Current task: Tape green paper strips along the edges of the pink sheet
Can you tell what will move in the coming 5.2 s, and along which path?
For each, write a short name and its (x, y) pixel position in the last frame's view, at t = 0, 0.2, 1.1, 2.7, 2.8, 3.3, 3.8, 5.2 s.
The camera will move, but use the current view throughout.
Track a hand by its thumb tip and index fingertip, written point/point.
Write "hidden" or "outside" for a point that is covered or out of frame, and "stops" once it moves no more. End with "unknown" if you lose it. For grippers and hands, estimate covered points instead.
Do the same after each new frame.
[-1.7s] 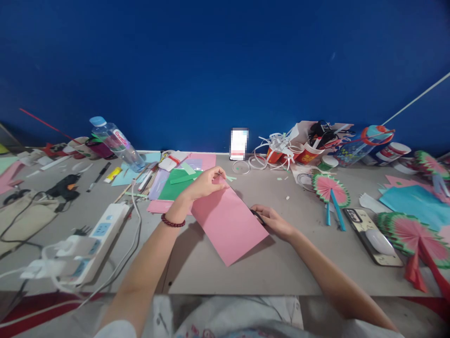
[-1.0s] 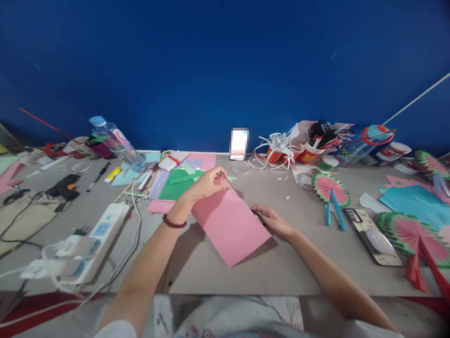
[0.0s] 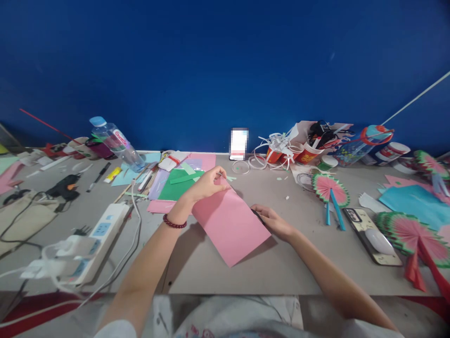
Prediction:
pink sheet with green edges: (231, 225) (231, 225) (232, 227) (228, 200) stops
black-handled scissors: (256, 213) (256, 213) (255, 213) (263, 190) (258, 195) (243, 209) (241, 210) (264, 192)
short pale green paper strip: hidden hidden hidden (256, 176) (250, 185) (230, 202) (223, 202) (219, 203)
left hand: (230, 187)/(224, 180) (230, 187)/(225, 180) (232, 188)/(227, 180) (240, 230)/(243, 224) (239, 227)/(240, 219) (223, 203)/(226, 200) (227, 204)/(224, 204) (227, 203)/(223, 207)
right hand: (254, 212)/(249, 217) (254, 212)/(248, 217) (254, 212)/(248, 217) (265, 201)/(267, 196) (261, 204)/(262, 199) (249, 215)/(249, 208) (246, 218)/(247, 209) (265, 198)/(268, 197)

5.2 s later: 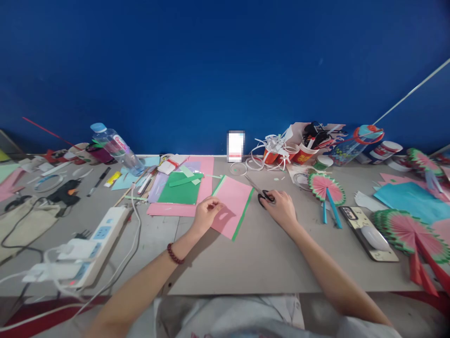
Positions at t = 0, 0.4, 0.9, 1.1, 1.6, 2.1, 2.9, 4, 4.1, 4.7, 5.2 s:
short pale green paper strip: (217, 204) (221, 204) (227, 210) (229, 211) (232, 214) (239, 216) (245, 210) stops
left hand: (224, 204)/(221, 208) (219, 198)/(225, 202) (225, 208)/(229, 203) (227, 211)/(231, 203) (230, 217)/(237, 206) (237, 224)/(244, 216) (238, 231)/(246, 227) (238, 232)/(245, 226) (239, 232)/(245, 226) (240, 232)/(246, 225) (241, 233)/(248, 223)
right hand: (262, 199)/(266, 198) (269, 197)/(273, 199) (269, 198)/(274, 199) (269, 198)/(273, 200) (261, 200)/(260, 199) (245, 217)/(240, 214) (248, 209)/(247, 211) stops

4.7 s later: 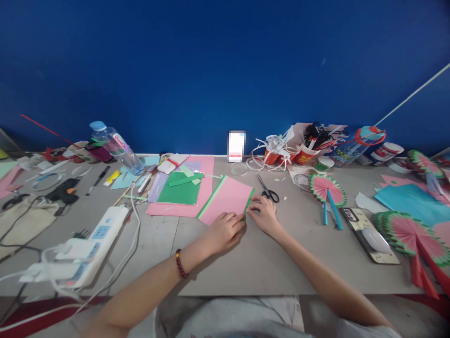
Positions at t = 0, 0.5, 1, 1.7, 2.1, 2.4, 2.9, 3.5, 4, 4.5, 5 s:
left hand: (240, 232)/(246, 225) (242, 234)/(248, 224) (244, 237)/(248, 225) (244, 237)/(249, 225) (243, 236)/(248, 225) (244, 237)/(248, 225) (244, 237)/(248, 224) (244, 237)/(249, 224) (244, 237)/(249, 224) (244, 237)/(250, 228) (246, 241)/(251, 241)

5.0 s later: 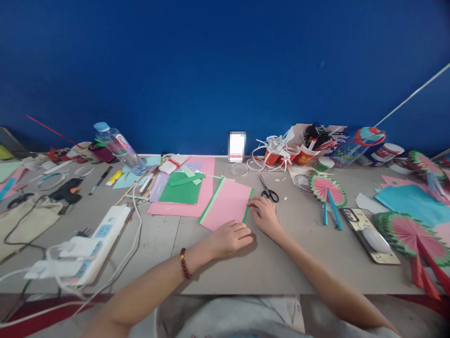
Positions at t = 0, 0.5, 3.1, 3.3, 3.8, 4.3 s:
pink sheet with green edges: (226, 206) (227, 207) (226, 206) (225, 206) (227, 217) (224, 220)
left hand: (246, 240)/(251, 241) (240, 235)/(241, 238) (240, 236)/(244, 238) (236, 229)/(241, 230) (223, 212)/(233, 211) (226, 211)/(227, 213)
right hand: (254, 208)/(248, 207) (247, 213)/(247, 206) (251, 185)/(251, 185) (249, 191)/(250, 191) (245, 187)/(245, 187) (214, 175)/(213, 175)

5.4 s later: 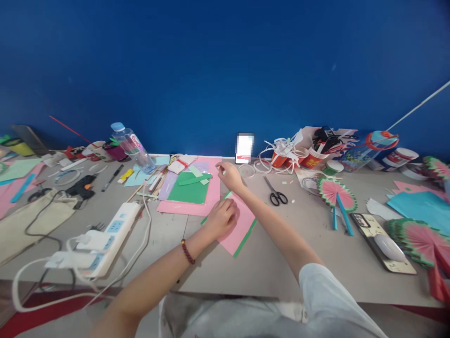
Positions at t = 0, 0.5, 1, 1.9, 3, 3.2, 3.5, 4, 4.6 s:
thin white tape roll: (247, 171) (247, 171) (247, 171) (247, 171) (247, 171) (248, 171) (247, 168) (243, 165) (242, 162)
long pale green paper strip: (220, 164) (248, 166) (246, 170) (240, 178) (236, 186) (237, 185) (235, 177) (229, 172) (233, 175)
left hand: (232, 215)/(238, 212) (241, 215)/(245, 207) (237, 174)/(232, 177) (233, 180)/(228, 185) (237, 182)/(235, 183) (239, 183)/(235, 184) (240, 180)/(234, 178) (233, 174)/(231, 177) (235, 178)/(237, 179)
right hand: (223, 172)/(217, 167) (250, 165)/(250, 164) (255, 166)/(256, 167) (246, 174)/(247, 176) (253, 175)/(248, 171) (252, 177)/(248, 178) (252, 172)/(248, 172) (244, 175)/(243, 175) (242, 175)/(240, 175)

